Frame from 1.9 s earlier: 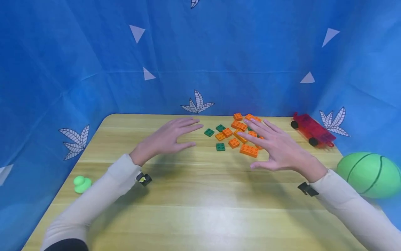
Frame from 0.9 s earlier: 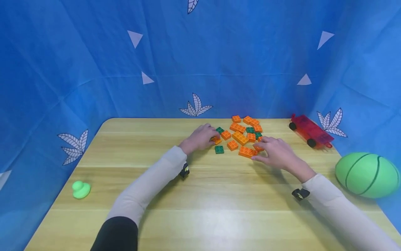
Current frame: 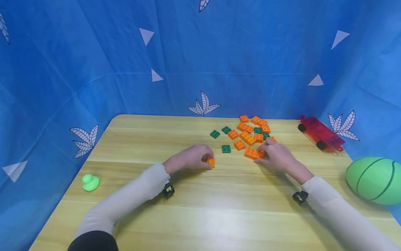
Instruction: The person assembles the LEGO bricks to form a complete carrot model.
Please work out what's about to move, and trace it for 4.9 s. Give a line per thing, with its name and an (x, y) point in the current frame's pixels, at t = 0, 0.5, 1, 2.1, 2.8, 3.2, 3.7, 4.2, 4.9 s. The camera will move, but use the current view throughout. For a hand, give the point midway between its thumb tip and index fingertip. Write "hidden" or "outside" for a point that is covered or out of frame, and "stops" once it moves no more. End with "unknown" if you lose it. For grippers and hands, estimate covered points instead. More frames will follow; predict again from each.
small orange square brick: (211, 162) (219, 173) (222, 180) stops
long orange brick: (254, 154) (251, 163) (239, 168) (223, 176) stops
left hand: (214, 164) (223, 174) (226, 180) (219, 177) stops
right hand: (256, 157) (253, 164) (243, 170) (228, 178) stops

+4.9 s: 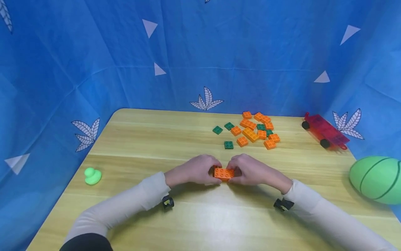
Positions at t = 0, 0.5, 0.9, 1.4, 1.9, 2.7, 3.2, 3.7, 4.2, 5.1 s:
long yellow-orange brick: (250, 135) (250, 135) (250, 135) (250, 135) (250, 132) (243, 149) (236, 163) stops
right hand: (230, 177) (230, 177) (227, 173) (236, 154) (250, 134) (241, 149) (232, 164) (228, 165) stops

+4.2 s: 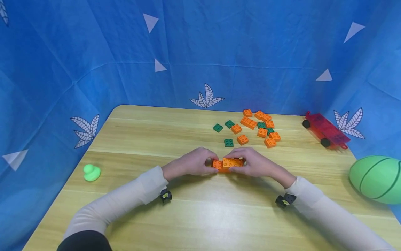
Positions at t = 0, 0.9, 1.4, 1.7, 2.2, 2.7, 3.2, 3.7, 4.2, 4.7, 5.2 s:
long orange brick: (249, 123) (249, 123) (249, 123) (249, 123) (250, 125) (248, 120) (210, 144) (207, 159) (209, 161) stops
left hand: (220, 167) (220, 168) (223, 149) (237, 121) (252, 124) (249, 121) (214, 144) (211, 160) (213, 163) (216, 164) (216, 164)

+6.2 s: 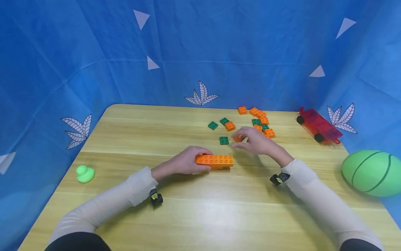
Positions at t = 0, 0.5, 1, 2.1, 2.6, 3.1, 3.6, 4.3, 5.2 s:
small orange square brick: (238, 137) (238, 137) (238, 138) (206, 154) (205, 155) (201, 155) stops
right hand: (232, 143) (238, 135) (238, 138) (205, 157) (205, 157) (202, 158) (200, 159) (201, 159) (204, 156)

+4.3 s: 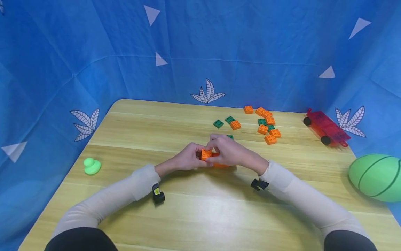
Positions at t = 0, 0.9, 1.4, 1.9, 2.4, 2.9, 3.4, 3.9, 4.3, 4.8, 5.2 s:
small orange square brick: (235, 125) (235, 125) (235, 125) (234, 127) (235, 130) (226, 138) (217, 152) stops
right hand: (207, 157) (210, 154) (239, 125) (236, 126) (236, 129) (226, 138) (217, 154) stops

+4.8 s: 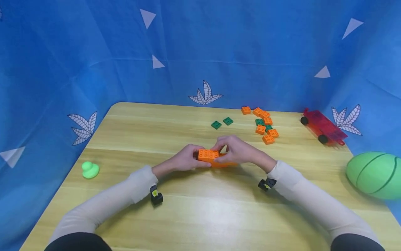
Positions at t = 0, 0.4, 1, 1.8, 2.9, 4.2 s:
small orange square brick: (268, 139) (268, 139) (268, 139) (253, 140) (223, 154) (223, 155)
right hand: (215, 157) (215, 156) (263, 139) (251, 142) (222, 155) (221, 157)

